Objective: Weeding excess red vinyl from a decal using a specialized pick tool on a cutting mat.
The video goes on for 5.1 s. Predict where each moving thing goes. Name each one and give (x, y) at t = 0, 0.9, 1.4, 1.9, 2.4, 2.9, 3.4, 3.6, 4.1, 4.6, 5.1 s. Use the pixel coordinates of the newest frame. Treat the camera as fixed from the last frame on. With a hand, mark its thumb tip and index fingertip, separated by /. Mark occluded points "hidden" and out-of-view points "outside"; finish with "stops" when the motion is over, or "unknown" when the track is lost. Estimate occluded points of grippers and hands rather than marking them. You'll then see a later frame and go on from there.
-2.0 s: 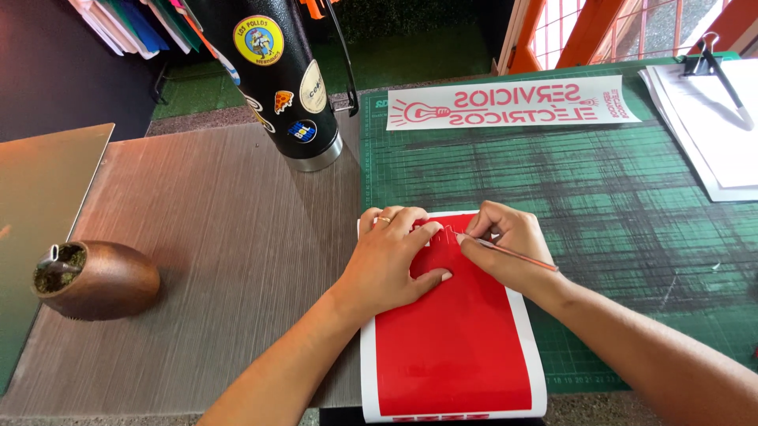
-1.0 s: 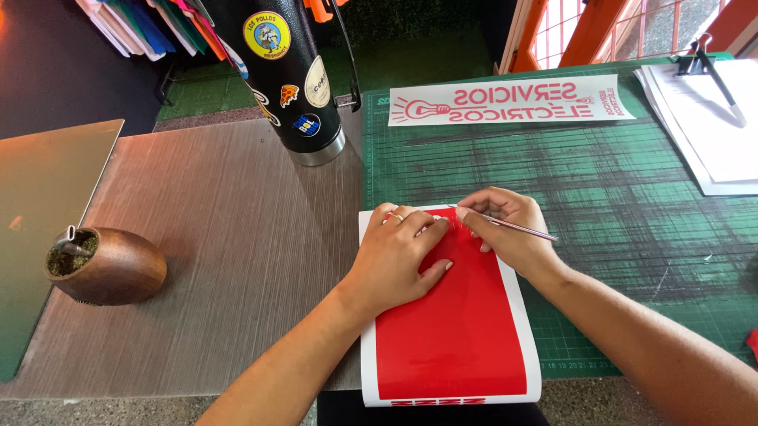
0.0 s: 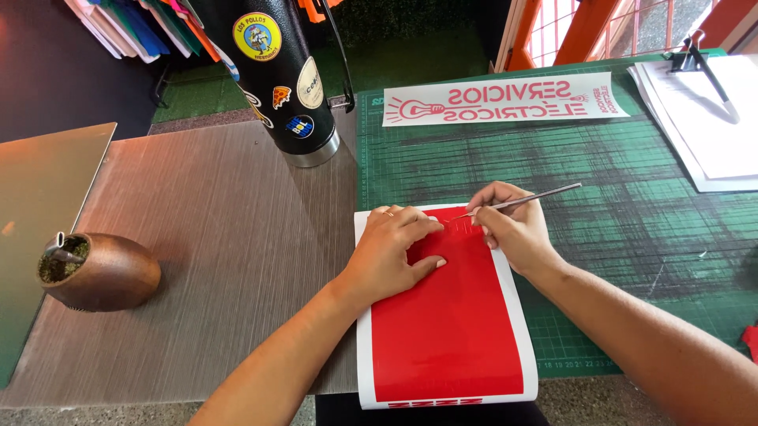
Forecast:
metal weeding pick: (516, 202) (472, 235) (476, 232) (476, 234) (473, 233) (498, 222) (507, 210) (501, 221) stops
left hand: (437, 264)/(441, 227) (426, 242)/(429, 231) unknown
right hand: (477, 216)/(469, 209) (442, 233)/(451, 227) (443, 233)/(455, 228) (447, 232)/(458, 229) (450, 238)/(454, 228) (471, 198)/(454, 191) (466, 228)/(456, 221) (458, 236)/(449, 232) (463, 236)/(454, 237) stops

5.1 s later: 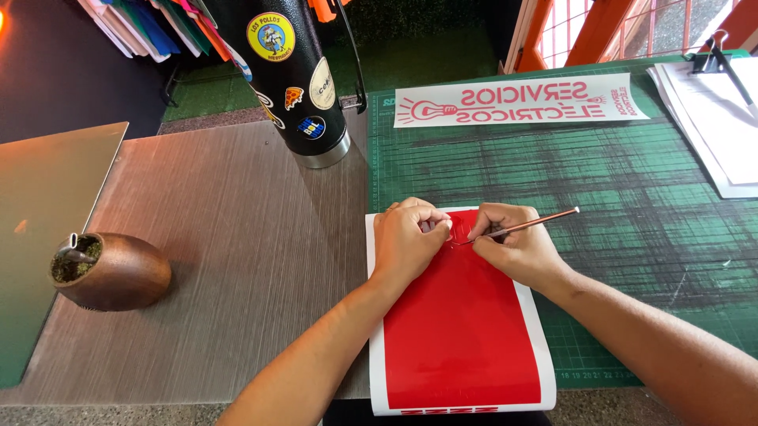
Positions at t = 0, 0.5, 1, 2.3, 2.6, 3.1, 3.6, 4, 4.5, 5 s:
red vinyl decal sheet on white backing: (458, 306) (458, 306) (458, 306) (449, 291) (451, 296) (451, 296) (442, 289) (441, 248) stops
metal weeding pick: (518, 226) (519, 228) (519, 227) (477, 262) (498, 268) (504, 279) (527, 283) (514, 356) (493, 351) (486, 356)
red vinyl letter C: hidden hidden hidden hidden hidden (447, 266) (467, 266) (454, 364) (444, 358) (443, 357)
left hand: (446, 227)/(447, 223) (445, 225)/(447, 222) (445, 221)/(445, 216) (430, 274)/(435, 240) (425, 280)/(440, 254) (419, 287)/(441, 268) (451, 280)/(437, 229) (458, 239)/(445, 201) stops
right hand: (480, 240)/(472, 241) (479, 241)/(472, 243) (478, 241)/(472, 240) (445, 287)/(456, 230) (462, 268)/(493, 256) (465, 270)/(493, 277) (476, 263)/(517, 284) (459, 358)/(492, 341) (451, 355)/(478, 337) (448, 355)/(473, 339)

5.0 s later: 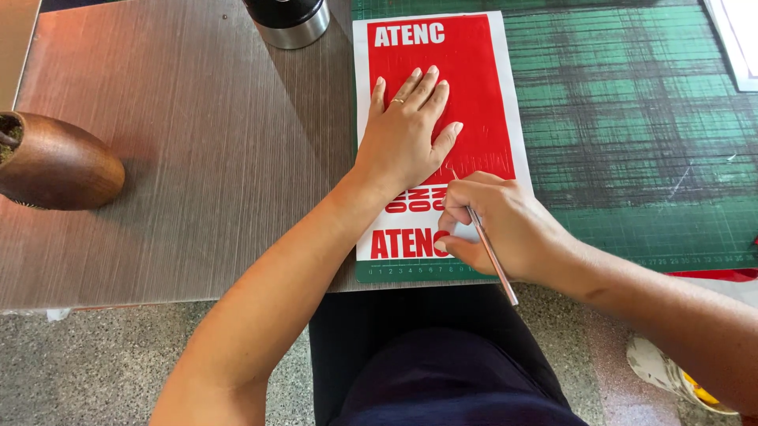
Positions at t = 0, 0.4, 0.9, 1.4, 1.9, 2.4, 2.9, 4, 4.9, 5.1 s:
red vinyl decal sheet on white backing: (439, 136) (439, 136) (439, 136) (439, 136) (439, 136) (440, 165) (430, 198) stops
metal weeding pick: (486, 241) (464, 251) (455, 252) (509, 267) (490, 270) (581, 240) (531, 110) (503, 137) (502, 137) (506, 125)
left hand: (458, 125)/(445, 82) (459, 125)/(446, 82) (459, 125)/(445, 82) (461, 124)/(447, 82) (461, 124)/(448, 81) (460, 159)/(444, 112) (442, 154)/(444, 140) (438, 136)/(441, 101) stops
right hand: (444, 244)/(473, 224) (444, 241)/(457, 231) (445, 239)/(448, 225) (488, 235)/(490, 262) (479, 235)/(444, 234) (555, 206)/(511, 185) (488, 106)/(485, 97) (473, 123)/(484, 123) (475, 117)/(479, 115) (473, 106)/(472, 96)

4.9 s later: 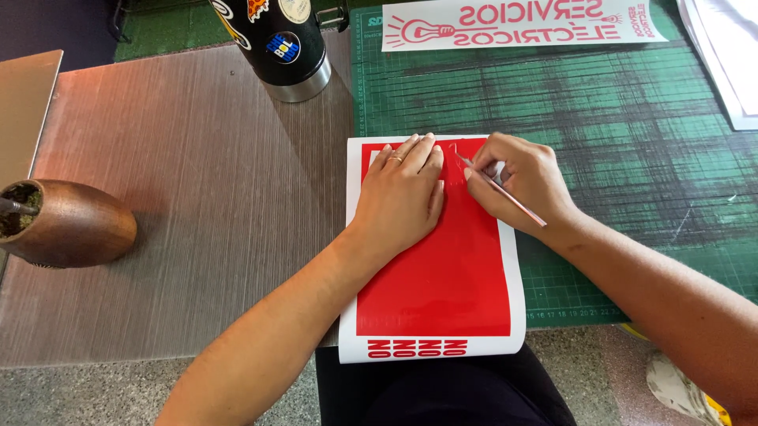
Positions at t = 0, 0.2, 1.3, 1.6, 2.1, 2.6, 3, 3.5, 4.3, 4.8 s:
metal weeding pick: (500, 189) (502, 178) (503, 181) (500, 187) (503, 181) (500, 185) (509, 161) (497, 173) (484, 166) (502, 164)
left hand: (437, 184)/(440, 152) (437, 183)/(439, 151) (426, 191)/(429, 152) (427, 192)/(428, 158) (427, 194)/(428, 158) (440, 190)/(439, 150) (439, 190)/(442, 153) (439, 192)/(443, 159) (442, 194)/(447, 148) (456, 250)/(445, 155)
right hand: (472, 170)/(476, 169) (470, 160)/(468, 152) (466, 170)/(476, 167) (464, 171)/(473, 170) (467, 170)/(475, 168) (461, 175)/(470, 170) (476, 141)/(473, 135) (462, 170)/(471, 162) (450, 167)/(468, 154) (456, 162)/(484, 155)

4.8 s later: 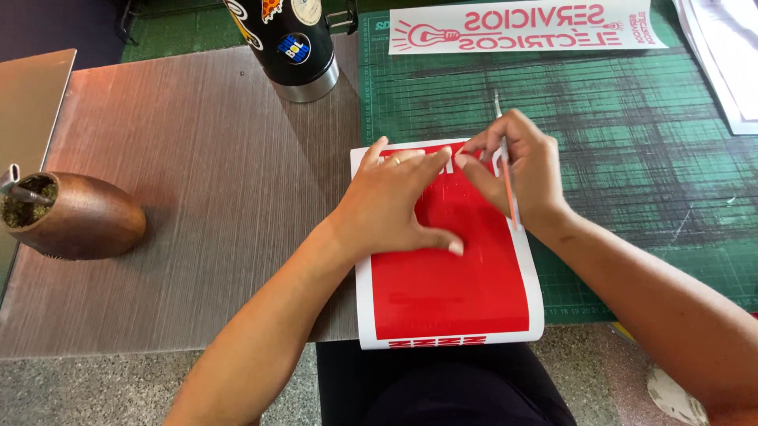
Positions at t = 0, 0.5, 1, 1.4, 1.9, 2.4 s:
red vinyl decal sheet on white backing: (447, 241) (435, 230) (429, 209) (434, 205) stops
metal weeding pick: (506, 163) (563, 314) (543, 315) (530, 321) (511, 333) (501, 322)
red vinyl letter I: (457, 157) (473, 312) (472, 315) (463, 316) (461, 314) (458, 310)
left hand: (460, 247)/(449, 154) (448, 221)/(435, 136) (465, 251)/(463, 160) (454, 271)/(464, 173) stops
right hand: (460, 160)/(488, 154) (477, 314)/(525, 300) (473, 313)/(515, 300) (468, 315)/(507, 304) (462, 321)/(494, 314) (461, 318)/(480, 306)

